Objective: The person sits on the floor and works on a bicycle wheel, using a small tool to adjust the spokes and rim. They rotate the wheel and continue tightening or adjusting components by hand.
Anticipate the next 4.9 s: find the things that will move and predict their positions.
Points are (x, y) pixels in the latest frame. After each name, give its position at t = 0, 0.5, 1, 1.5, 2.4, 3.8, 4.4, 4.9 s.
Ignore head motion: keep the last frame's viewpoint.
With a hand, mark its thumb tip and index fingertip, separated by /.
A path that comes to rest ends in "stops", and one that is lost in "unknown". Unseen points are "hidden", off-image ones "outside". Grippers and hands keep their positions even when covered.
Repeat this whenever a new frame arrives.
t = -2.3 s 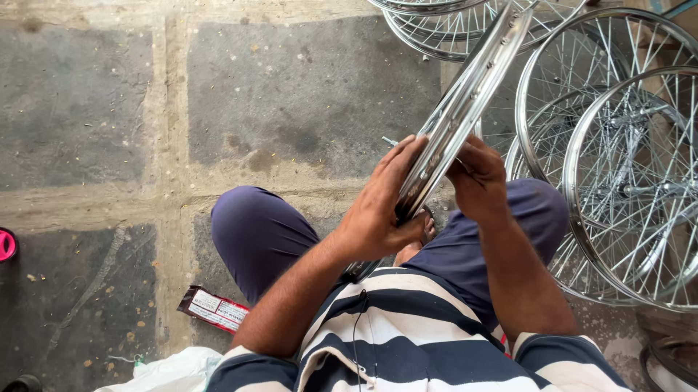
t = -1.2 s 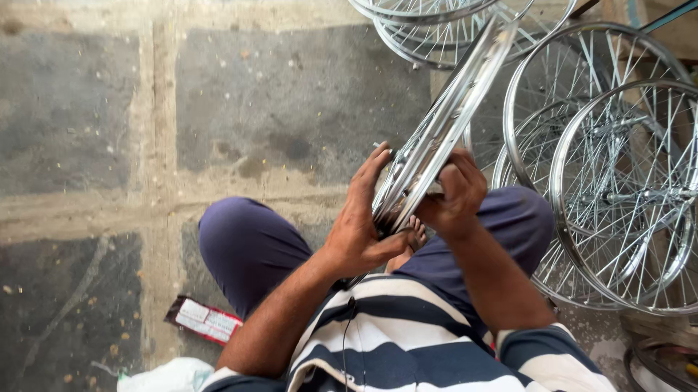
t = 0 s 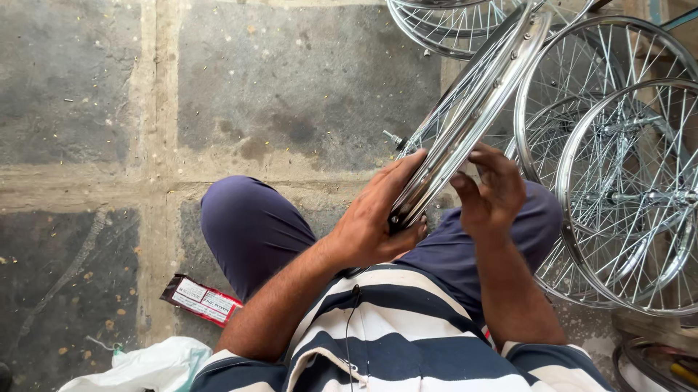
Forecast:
chrome spoked bicycle wheel: (447, 142) (449, 139) (445, 138) (402, 141) (358, 142) (373, 118) (379, 115) (364, 123)
small round metal spoke key: (471, 172) (463, 153) (456, 138) (450, 125) (387, 127) (411, 105) hidden hidden
left hand: (420, 230)/(415, 152) (403, 237)/(403, 167) (405, 238)/(397, 168) (413, 192)/(393, 124) (322, 125)/(331, 146) (338, 109)/(343, 126) (337, 107)/(342, 123) (341, 100)/(312, 114)
right hand: (456, 182)/(470, 165) (432, 182)/(435, 144) (436, 176)/(446, 164) (462, 97)/(454, 105) (374, 117)/(372, 132) (396, 95)/(395, 114) (397, 97)/(391, 114) (385, 104)/(384, 118)

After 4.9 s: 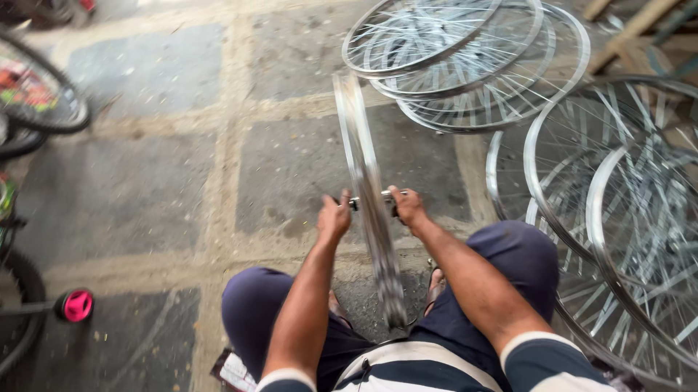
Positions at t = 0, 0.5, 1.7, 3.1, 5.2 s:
chrome spoked bicycle wheel: (371, 200) (409, 174) (607, 124) (686, 240) hidden
chrome spoked bicycle wheel: (420, 29) (420, 29) (420, 29) (420, 29) (445, 143)
left hand: (348, 183)/(328, 195) (423, 198)/(398, 154) (518, 308)/(534, 252) (359, 254)/(357, 249) (335, 265)/(323, 247)
right hand: (388, 184)/(390, 196) (384, 182)/(361, 196) (506, 138)/(494, 141) (694, 226)/outside (434, 141)/(443, 135)

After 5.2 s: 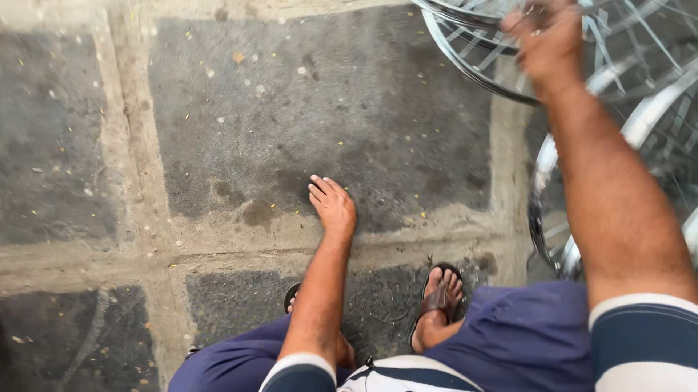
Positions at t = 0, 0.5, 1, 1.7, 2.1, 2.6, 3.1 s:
chrome spoked bicycle wheel: (502, 11) (465, 24) (429, 37) (406, 139) (419, 97) (409, 88) (425, 95)
left hand: (341, 195)/(323, 175) (349, 212)/(336, 196) (330, 211)/(318, 198) (365, 232)/(346, 225) (355, 226)/(332, 211) outside (369, 389)/(355, 378)

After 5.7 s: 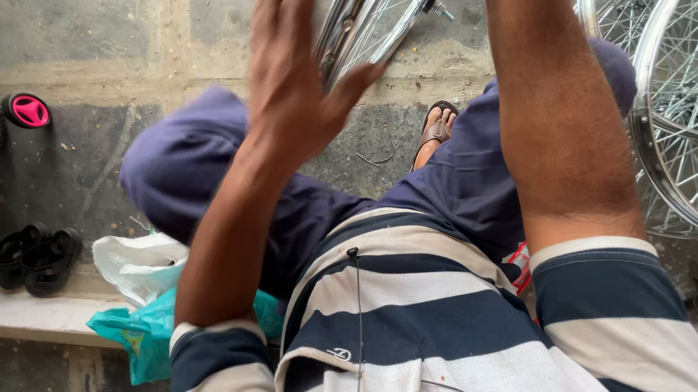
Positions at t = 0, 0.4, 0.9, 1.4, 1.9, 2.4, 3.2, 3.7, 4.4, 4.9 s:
chrome spoked bicycle wheel: hidden outside outside outside outside outside outside outside (362, 44) (341, 54)
left hand: (373, 70)/(322, 0) outside outside outside outside outside (359, 105)/(318, 9) (364, 106)/(322, 20) outside outside

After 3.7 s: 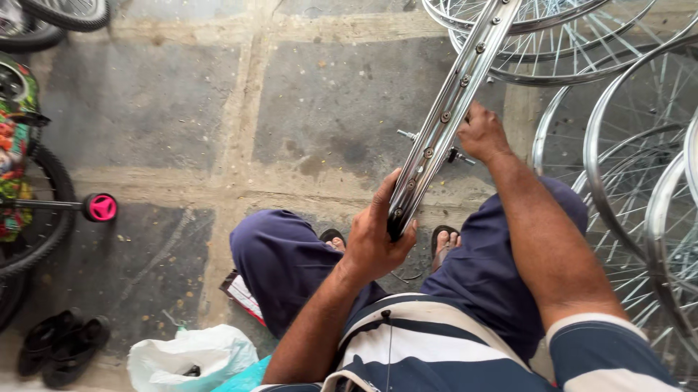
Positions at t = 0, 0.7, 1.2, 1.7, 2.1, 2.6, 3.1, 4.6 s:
chrome spoked bicycle wheel: (438, 144) (405, 172) (392, 180) (395, 179) (392, 178) (393, 178) (399, 176) (402, 181)
small round metal spoke key: hidden (429, 131) (440, 141) (360, 199) (351, 212) (352, 215) (334, 221) (326, 231)
left hand: (410, 223)/(391, 166) (358, 110)/(339, 75) (324, 131)/(331, 120) (342, 122)/(336, 103) (336, 121)/(340, 114) (334, 120)/(338, 114) (336, 119)/(339, 110) (322, 118)/(322, 125)
right hand: (462, 117)/(459, 116) (419, 140)/(430, 137) (428, 120)/(431, 115) (367, 202)/(363, 194) (348, 231)/(349, 212) (346, 234)/(350, 216) (337, 233)/(334, 219) (333, 246)/(328, 234)

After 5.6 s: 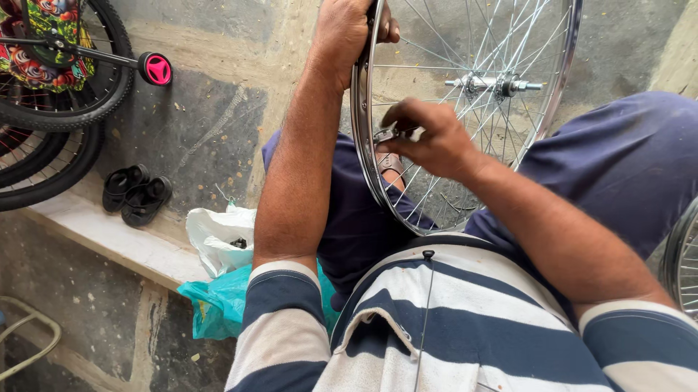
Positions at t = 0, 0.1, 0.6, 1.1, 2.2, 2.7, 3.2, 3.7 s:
chrome spoked bicycle wheel: (486, 84) (488, 84) (487, 85) (482, 86) (479, 90) (468, 94) (480, 83) (483, 79)
small round metal spoke key: (386, 135) (386, 136) (382, 136) (379, 136) (377, 138) (367, 143) (379, 130) (388, 126)
left hand: outside/(380, 12) outside/(382, 12) outside/(380, 10) outside/(380, 17) outside/(378, 16) outside outside/(374, 15) outside/(379, 12)
right hand: (378, 152)/(386, 129) (376, 151)/(380, 126) (391, 130)/(385, 132) (378, 155)/(381, 134) (381, 157)/(378, 137) (373, 150)/(371, 141) (379, 131)/(376, 121) (373, 154)/(368, 127)

